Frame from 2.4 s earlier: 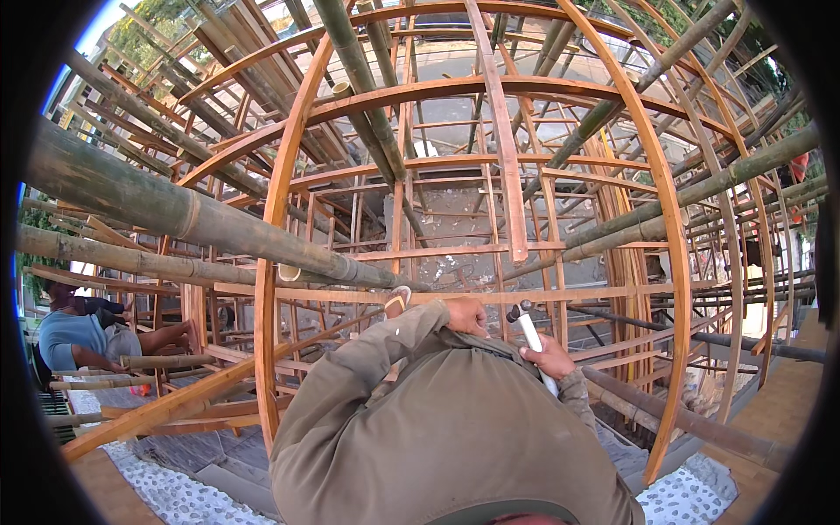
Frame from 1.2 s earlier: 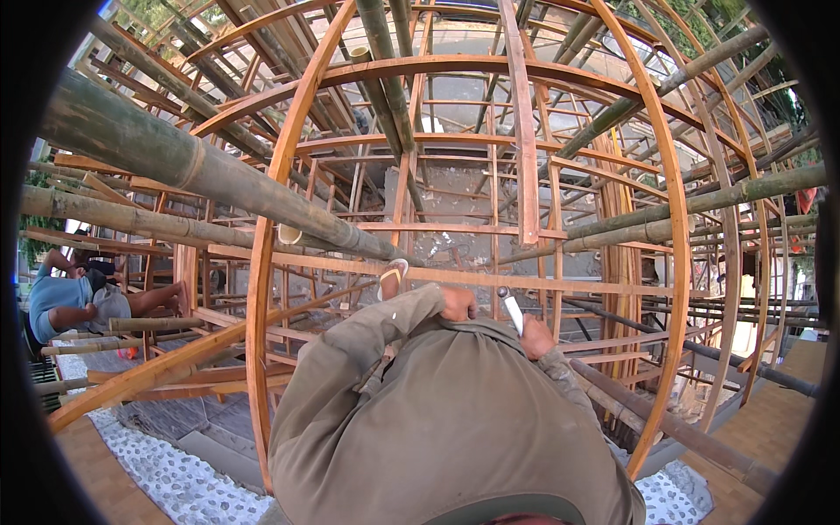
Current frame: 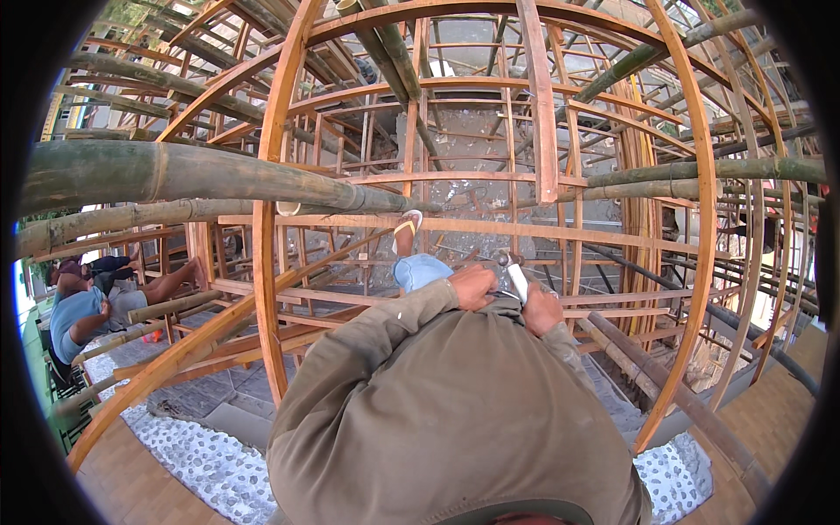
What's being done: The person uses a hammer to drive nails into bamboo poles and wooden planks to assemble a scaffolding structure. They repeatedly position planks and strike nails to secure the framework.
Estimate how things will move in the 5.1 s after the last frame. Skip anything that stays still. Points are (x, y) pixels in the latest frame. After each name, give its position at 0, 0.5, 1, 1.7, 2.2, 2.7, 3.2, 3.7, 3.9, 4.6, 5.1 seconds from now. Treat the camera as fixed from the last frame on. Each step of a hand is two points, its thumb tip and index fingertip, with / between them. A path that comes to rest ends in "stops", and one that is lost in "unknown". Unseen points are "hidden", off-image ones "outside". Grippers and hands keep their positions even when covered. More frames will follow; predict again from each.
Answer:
hammer with white handle: (518, 281) (524, 276) (525, 285) (552, 301) (558, 291) (554, 281) (531, 263) (533, 253) (539, 260) (538, 266) (524, 273)
left hand: (490, 303)/(485, 296) (499, 295)/(490, 286) (496, 291)/(493, 287) (485, 263)/(478, 270) (498, 237)/(483, 228) (577, 256)/(567, 264) (549, 265)/(540, 267) (552, 264)/(543, 261) (557, 269)/(549, 267) (554, 278)/(548, 275) (520, 288)/(521, 283)
right hand: (520, 308)/(533, 296) (529, 307)/(539, 295) (510, 301)/(509, 284) (537, 306)/(538, 298) (544, 296)/(552, 296) (567, 319)/(566, 314) (448, 387)/(448, 384) (453, 370)/(453, 368) (455, 366)/(455, 364) (454, 360)/(454, 358) (458, 355)/(458, 353)

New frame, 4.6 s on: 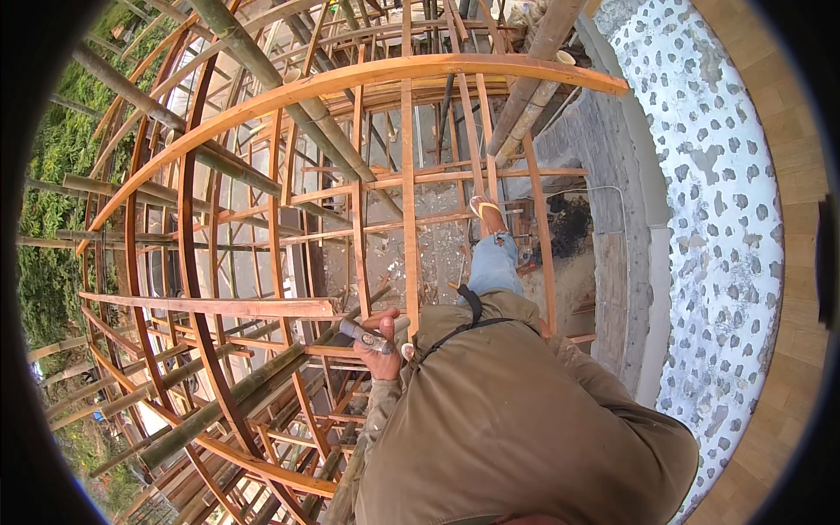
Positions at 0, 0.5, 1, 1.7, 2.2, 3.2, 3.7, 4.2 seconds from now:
hammer with white handle: (377, 336) (404, 318) (419, 313) (417, 295) (391, 292) (407, 278) (490, 234) (607, 51)
bunch of metal nails: hidden hidden hidden hidden (557, 280) (443, 259) (370, 246) (329, 95)
left hand: (387, 318)/(390, 315) (419, 320)/(416, 318) (432, 322)/(431, 314) (422, 304)/(415, 302) (387, 257)/(388, 250) (376, 254)/(395, 256) (385, 234)/(390, 250) (344, 88)/(327, 109)
right hand: (528, 332)/(528, 329) (522, 328)/(522, 325) (517, 324)/(517, 321) (532, 326)/(533, 329) (557, 281)/(558, 283) (423, 301)/(427, 272) (487, 266)/(493, 269) (581, 60)/(586, 63)

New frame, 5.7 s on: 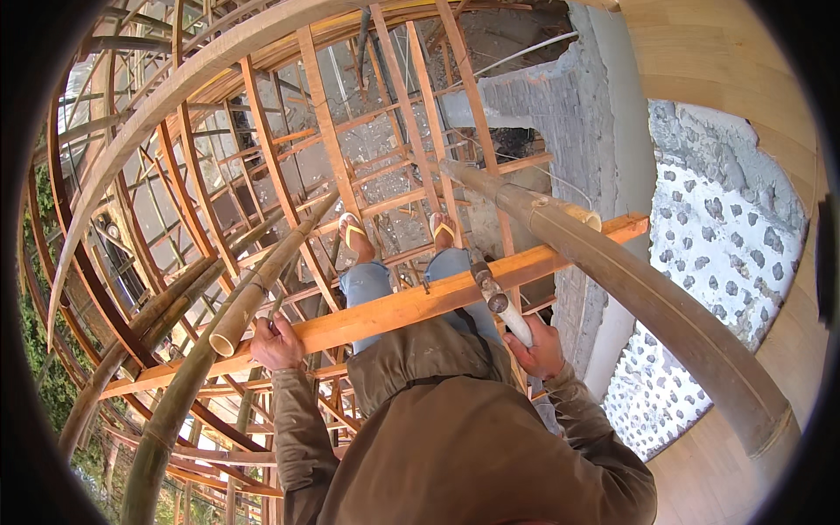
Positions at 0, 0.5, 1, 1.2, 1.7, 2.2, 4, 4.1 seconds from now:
hammer with white handle: (508, 312) (523, 356) (557, 316) (561, 315) (600, 300) (576, 315) (453, 135) (451, 127)
bunch of metal nails: (276, 312) (274, 309) (273, 308) (270, 311) (392, 224) (417, 203) (379, 172) (382, 167)
left hand: (274, 311)/(275, 331) (289, 307)/(284, 323) (284, 304)/(280, 318) (281, 304)/(275, 319) (385, 199)/(397, 202) (416, 187)/(427, 183) (397, 167)/(404, 171) (396, 160)/(402, 164)
right hand: (505, 337)/(514, 322) (500, 374)/(515, 367) (529, 333)/(538, 334) (538, 332)/(553, 322) (561, 344)/(569, 340) (535, 373)/(542, 370) (458, 186)/(471, 176) (459, 172)/(473, 164)

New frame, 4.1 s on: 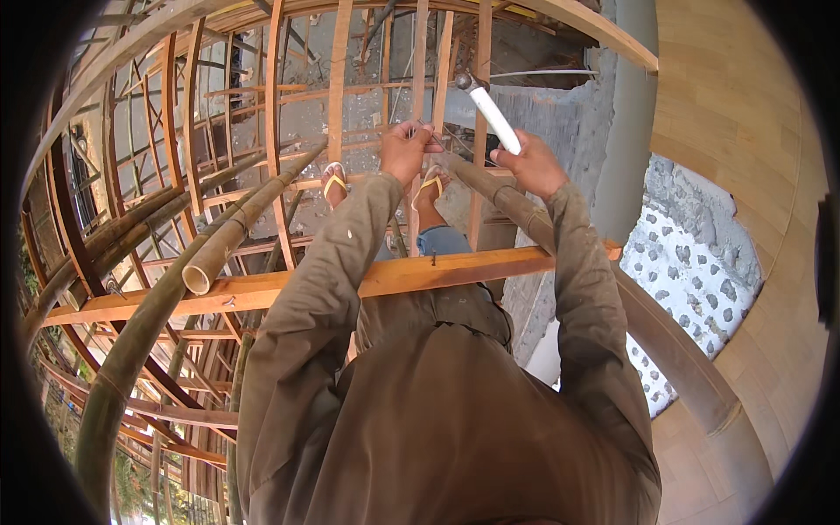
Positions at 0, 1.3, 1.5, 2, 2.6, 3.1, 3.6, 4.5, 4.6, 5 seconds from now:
hammer with white handle: (493, 117) (523, 123) (520, 121) (515, 131) (515, 133) (515, 117) (517, 129) (517, 114) (512, 141) (507, 125)
bunch of metal nails: (415, 131) (481, 164) (478, 168) (484, 173) (488, 176) hidden hidden hidden hidden hidden
left hand: (431, 129)/(433, 135) (490, 163)/(491, 167) (485, 165)/(486, 171) (493, 168)/(495, 171) (496, 169)/(498, 172) stops
right hand: (490, 158)/(499, 155) (538, 143)/(543, 136) (535, 140)/(539, 135) (530, 150)/(529, 135) (529, 150)/(524, 132) (531, 136)/(526, 116) (532, 149)/(526, 131) (529, 144)/(526, 120) (529, 153)/(522, 129) (525, 145)/(518, 121)

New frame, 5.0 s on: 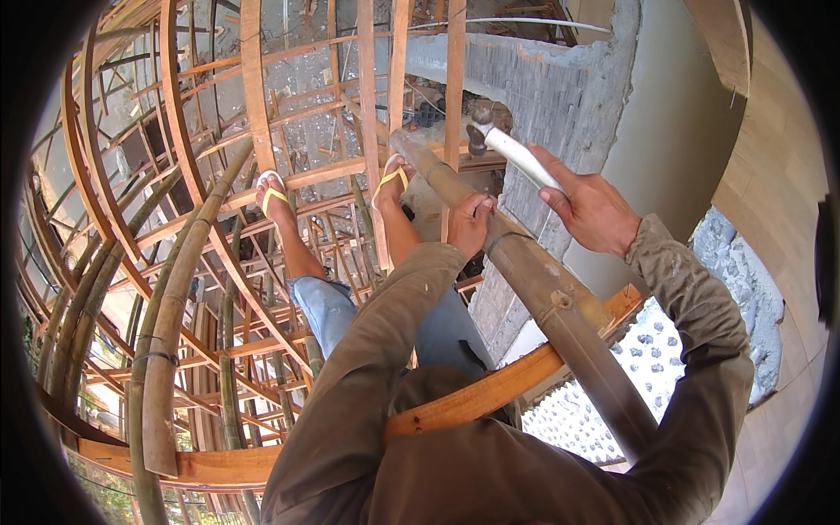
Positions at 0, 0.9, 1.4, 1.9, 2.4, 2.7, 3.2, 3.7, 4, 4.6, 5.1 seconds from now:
hammer with white handle: (517, 156) (504, 172) (503, 167) (496, 135) (512, 190) (520, 130) (523, 195) (523, 147) (526, 205) (560, 55) (600, 38)
left hand: (490, 199)/(493, 205) (486, 201)/(491, 205) (486, 202)/(490, 204) (486, 202)/(489, 202) (487, 204)/(490, 203) (452, 212)/(458, 191) (458, 228)/(465, 200) (459, 233)/(465, 201) stops
right hand: (546, 198)/(536, 149) (542, 202)/(525, 155) (537, 205)/(520, 158) (532, 187)/(524, 136) (539, 208)/(524, 160) (537, 188)/(532, 137) (544, 213)/(534, 170) (553, 189)/(550, 139) (543, 216)/(535, 174) (578, 143)/(583, 121) (568, 144)/(580, 130)

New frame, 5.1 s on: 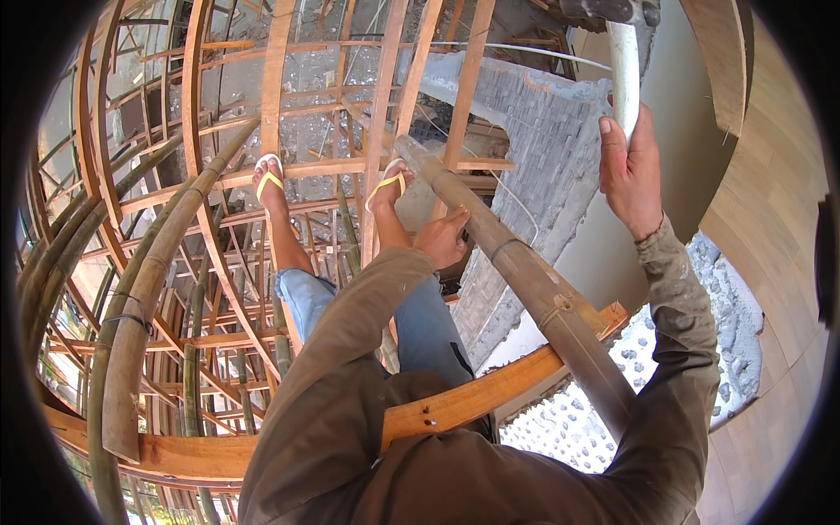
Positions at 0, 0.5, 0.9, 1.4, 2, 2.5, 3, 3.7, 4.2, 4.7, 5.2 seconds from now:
hammer with white handle: (625, 72) (584, 125) (584, 118) (535, 221) (527, 224) (482, 115) (472, 112) (466, 121) (473, 109) (486, 194) (522, 378)
bunch of metal nails: hidden hidden hidden hidden hidden (424, 159) (435, 144) (421, 172) hidden hidden hidden
left hand: (455, 242)/(465, 210) (455, 243)/(465, 212) (453, 242)/(465, 210) (454, 244)/(464, 211) (452, 239)/(462, 213) (420, 139)/(426, 135) (431, 125)/(437, 121) (430, 156)/(427, 159) (411, 161)/(405, 166) (394, 227)/(395, 219) (379, 214)/(376, 218)
right hand: (587, 158)/(596, 148) (565, 198)/(576, 186) (561, 185)/(572, 178) (550, 232)/(562, 226) (549, 243)/(557, 234) (476, 162)/(487, 151) (465, 146)/(470, 141) (456, 154)/(458, 154) (487, 149)/(484, 133) (473, 263)/(492, 235) (516, 428)/(521, 387)

